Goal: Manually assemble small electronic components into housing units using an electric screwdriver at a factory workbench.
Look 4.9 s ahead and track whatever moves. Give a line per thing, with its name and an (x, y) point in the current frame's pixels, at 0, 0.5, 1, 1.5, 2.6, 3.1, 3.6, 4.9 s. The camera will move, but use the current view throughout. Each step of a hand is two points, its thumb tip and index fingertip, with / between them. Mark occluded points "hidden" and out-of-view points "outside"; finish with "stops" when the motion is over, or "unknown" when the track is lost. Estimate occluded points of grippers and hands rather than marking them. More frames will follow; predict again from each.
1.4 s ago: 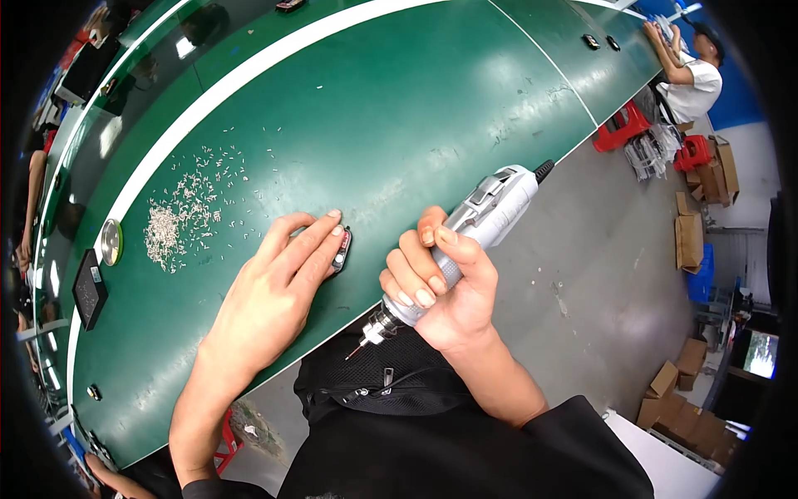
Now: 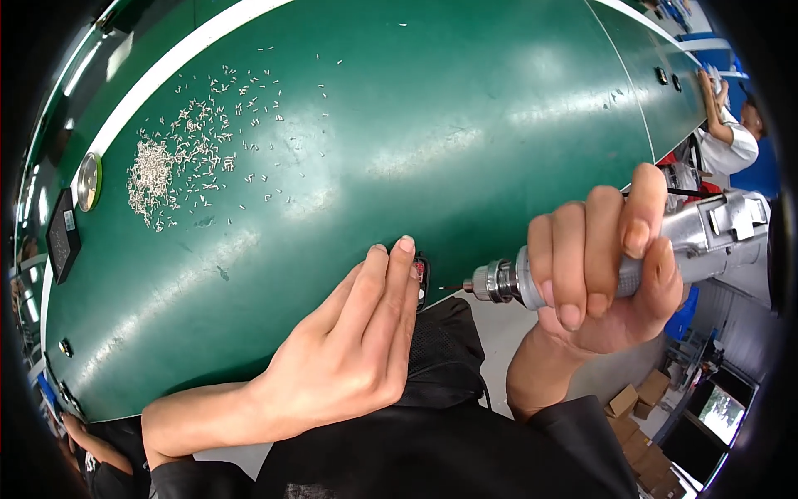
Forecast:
silver electric screwdriver: (636, 253) (576, 219) (621, 242) (624, 303) (527, 335) (531, 349) (547, 342) (567, 358)
small black electronic housing: (420, 279) (421, 277) (420, 277) hidden (65, 346) stops
left hand: (370, 307)/(390, 272) (374, 312)/(394, 275) (379, 317)/(396, 273) (375, 322)/(390, 283) (478, 426)/(508, 326) (472, 418)/(516, 329) (487, 438)/(539, 361) (495, 464)/(535, 376)
right hand: (672, 247)/(640, 243) (616, 195)/(582, 198) (544, 254)/(548, 248) (560, 345)/(559, 310) (494, 372)/(469, 397) (496, 385)/(480, 400) (509, 404)/(496, 404) (480, 413)/(474, 408)

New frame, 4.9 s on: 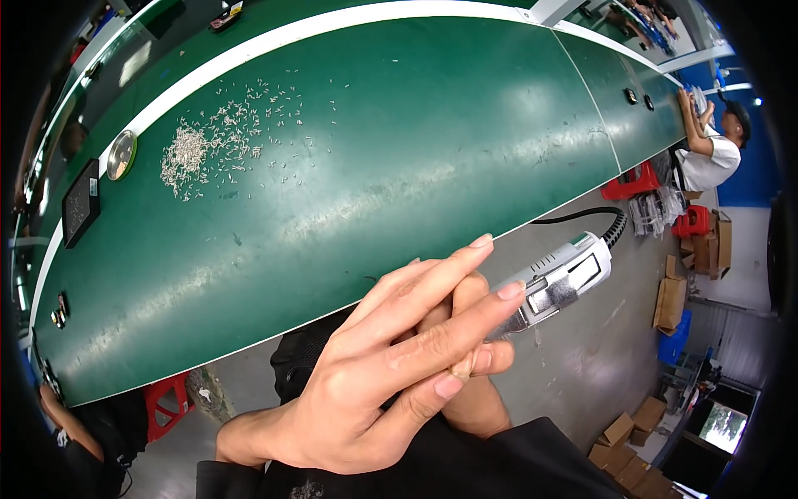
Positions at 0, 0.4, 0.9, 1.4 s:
silver electric screwdriver: (530, 299) (528, 300) (500, 279) (459, 212)
left hand: (470, 376)/(496, 291) (461, 353)/(479, 289) (302, 277)/(314, 254) (251, 271)/(251, 262)
right hand: (457, 357)/(450, 350) (470, 374)/(459, 363) (527, 284)/(512, 271) (471, 191)/(456, 174)

